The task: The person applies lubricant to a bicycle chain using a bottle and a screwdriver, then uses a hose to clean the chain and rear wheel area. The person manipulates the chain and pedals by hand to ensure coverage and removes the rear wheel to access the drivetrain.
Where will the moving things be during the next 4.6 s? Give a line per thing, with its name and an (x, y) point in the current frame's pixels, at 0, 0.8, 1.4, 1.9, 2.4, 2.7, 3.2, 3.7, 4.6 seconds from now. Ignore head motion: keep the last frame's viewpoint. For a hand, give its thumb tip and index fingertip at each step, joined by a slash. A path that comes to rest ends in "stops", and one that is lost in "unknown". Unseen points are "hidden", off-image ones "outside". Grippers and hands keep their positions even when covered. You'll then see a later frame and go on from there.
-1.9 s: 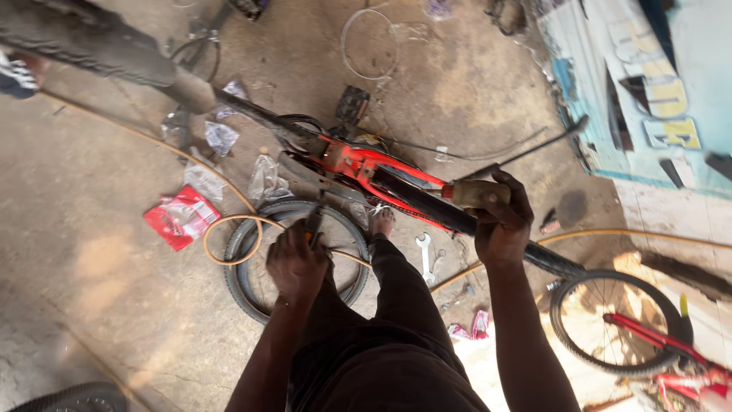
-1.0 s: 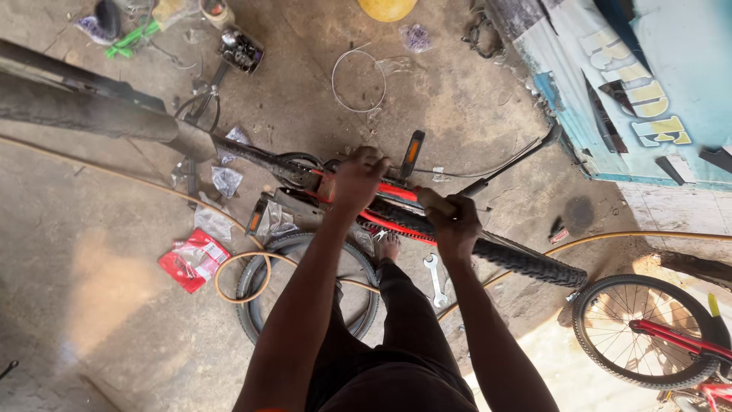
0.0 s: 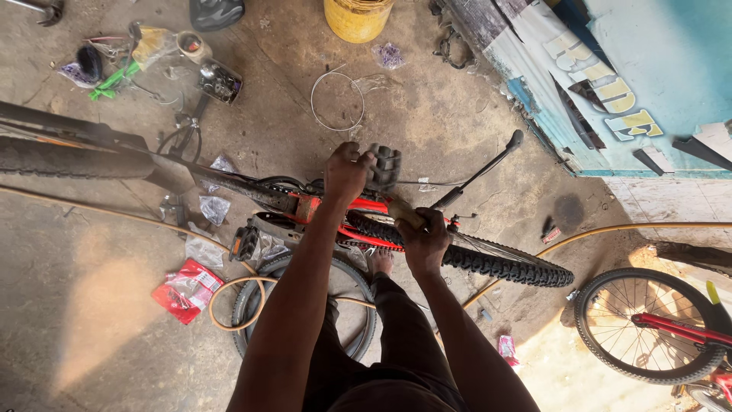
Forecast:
small oil bottle with nozzle: (405, 213) (540, 277) (639, 393) outside hidden hidden hidden hidden hidden
knobby rear wheel of the orange-red bicycle: (457, 252) (431, 230) (441, 230) (421, 238) (427, 235) (431, 223) (457, 204) stops
left hand: (368, 151)/(358, 147) (391, 258)/(388, 252) (547, 327)/(549, 316) (530, 256)/(524, 252) (551, 286)/(539, 264) (550, 308)/(541, 295) outside outside (316, 403)/(317, 399)
right hand: (399, 219)/(416, 211) (564, 296)/(535, 277) (637, 402)/(635, 382) outside outside (571, 285)/(576, 276) outside outside (273, 292)/(280, 291)

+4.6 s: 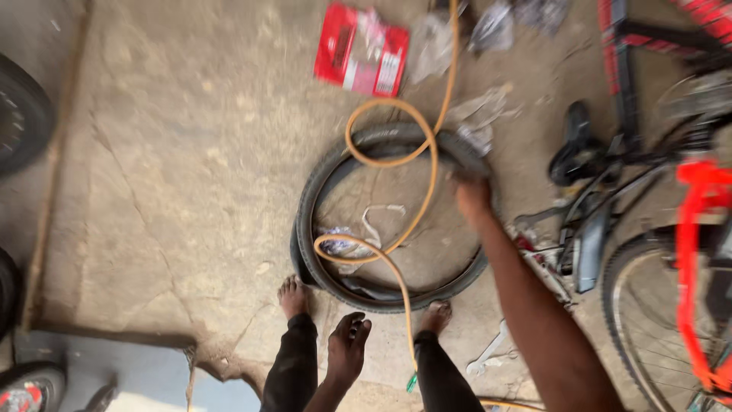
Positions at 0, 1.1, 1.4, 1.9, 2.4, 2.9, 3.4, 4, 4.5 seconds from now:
loose black tire with inner tube: (395, 217) (391, 207) (403, 253) outside outside outside hidden hidden hidden
long yellow air hose: (395, 206) (434, 307) (447, 352) outside outside outside outside outside outside
left hand: (366, 322)/(363, 317) (314, 243)/(299, 238) (352, 299)/(326, 295) outside outside outside outside outside outside
right hand: (449, 173)/(449, 180) (453, 315)/(453, 310) (447, 380)/(454, 355) outside outside outside outside unknown

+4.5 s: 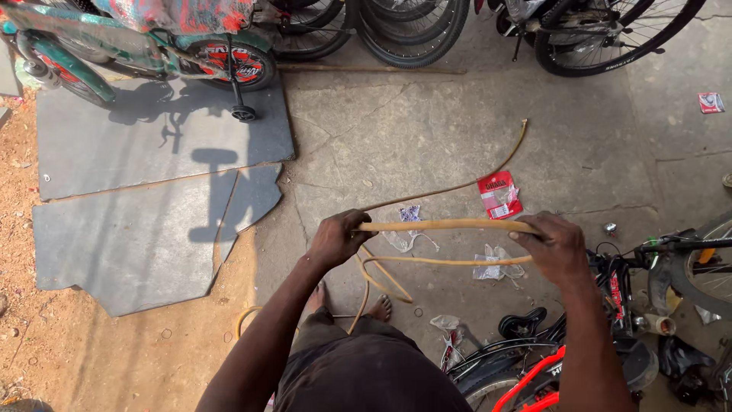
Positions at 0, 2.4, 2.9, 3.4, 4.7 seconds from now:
long yellow air hose: (440, 235) (196, 177) (176, 252) (262, 332) (366, 395)
left hand: (381, 233)/(376, 224) (184, 201)/(181, 201) (177, 261)/(172, 268) (278, 372)/(276, 373) outside
right hand: (507, 236)/(511, 220) (229, 119)/(221, 110) (184, 233)/(173, 236) (234, 301)/(230, 309) (358, 379)/(359, 400)

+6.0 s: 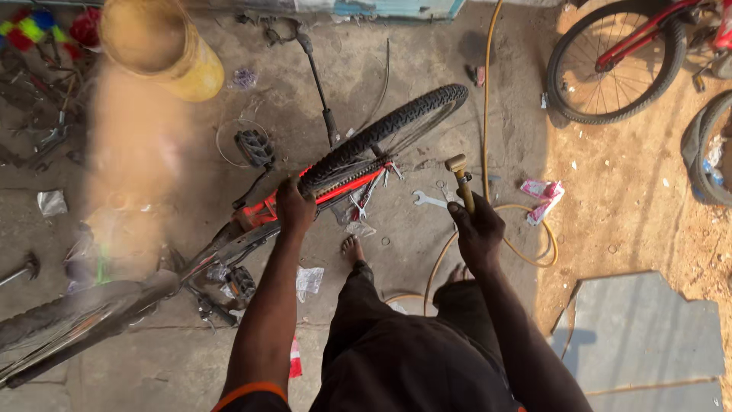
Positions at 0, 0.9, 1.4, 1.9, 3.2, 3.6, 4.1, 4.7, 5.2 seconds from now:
long yellow air hose: (486, 229) (444, 221) (442, 234) (433, 241) (440, 231) (438, 237) (438, 235) (438, 226) (431, 222)
knobby rear wheel of the orange-red bicycle: (381, 143) (400, 122) (415, 120) (400, 128) (405, 121) (405, 123) (405, 122) (411, 117) (408, 111)
left hand: (309, 192)/(298, 178) (379, 126)/(367, 122) (412, 105)/(385, 122) (403, 111)/(376, 132) (406, 107)/(379, 125) stops
right hand: (453, 208)/(458, 197) (387, 152)/(381, 156) (373, 141)/(371, 139) stops

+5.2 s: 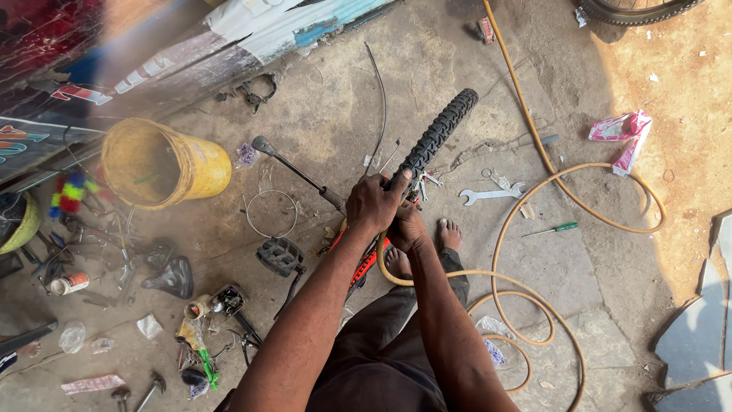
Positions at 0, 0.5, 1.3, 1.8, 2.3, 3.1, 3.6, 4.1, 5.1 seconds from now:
long yellow air hose: (494, 272) (493, 269) (502, 262) (547, 288) (535, 291) (553, 294) (550, 290) (547, 287) (537, 288)
knobby rear wheel of the orange-red bicycle: (415, 160) (416, 160) (421, 160) (418, 173) (416, 183) (421, 184) (420, 179) stops
left hand: (409, 173)/(389, 195) (410, 172)/(388, 192) (410, 172)/(387, 194) (407, 172)/(385, 202) (397, 169)/(380, 203) (390, 170)/(385, 191) (389, 170)/(382, 181) (391, 170)/(387, 197) (391, 174)/(376, 205)
right hand: (387, 204)/(380, 199) (389, 205)/(383, 196) (405, 203)/(401, 202) (504, 204)/(505, 209) (405, 221)/(400, 223) (395, 217)/(390, 218) (394, 216)/(386, 220) (392, 223)/(389, 220) (392, 224)/(390, 223)

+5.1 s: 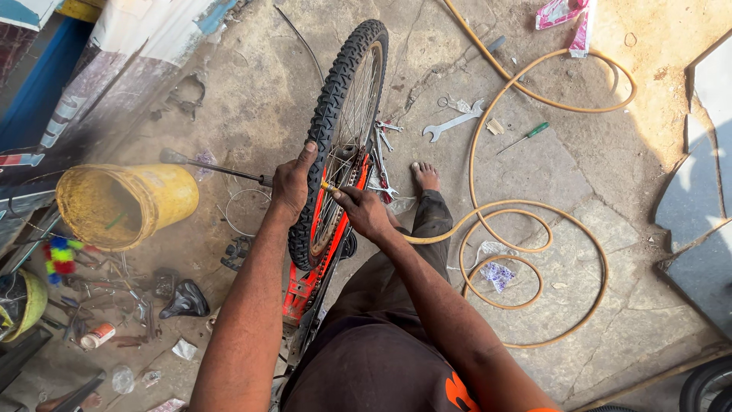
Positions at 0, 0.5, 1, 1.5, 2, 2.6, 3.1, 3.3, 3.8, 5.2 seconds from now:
long yellow air hose: (478, 211) (477, 213) (478, 211) (477, 211) (464, 212) (463, 216) (485, 143) (476, 101) (472, 68) (472, 68)
left hand: (309, 144)/(312, 178) (313, 141)/(308, 179) (313, 137)/(306, 177) (316, 138)/(308, 176) (318, 137)/(314, 176) (318, 141)/(315, 174) (331, 194)/(296, 189) (330, 189)/(297, 186) (343, 164)/(313, 166) (345, 175)/(315, 182)
right hand: (336, 191)/(339, 190) (336, 188)/(337, 189) (336, 184)/(340, 184) (338, 186)/(342, 185) (342, 181)/(348, 178) (342, 181)/(349, 180) (524, 90)/(522, 78) (481, 73)/(478, 62) (350, 155)/(337, 157) (332, 171)/(333, 176)

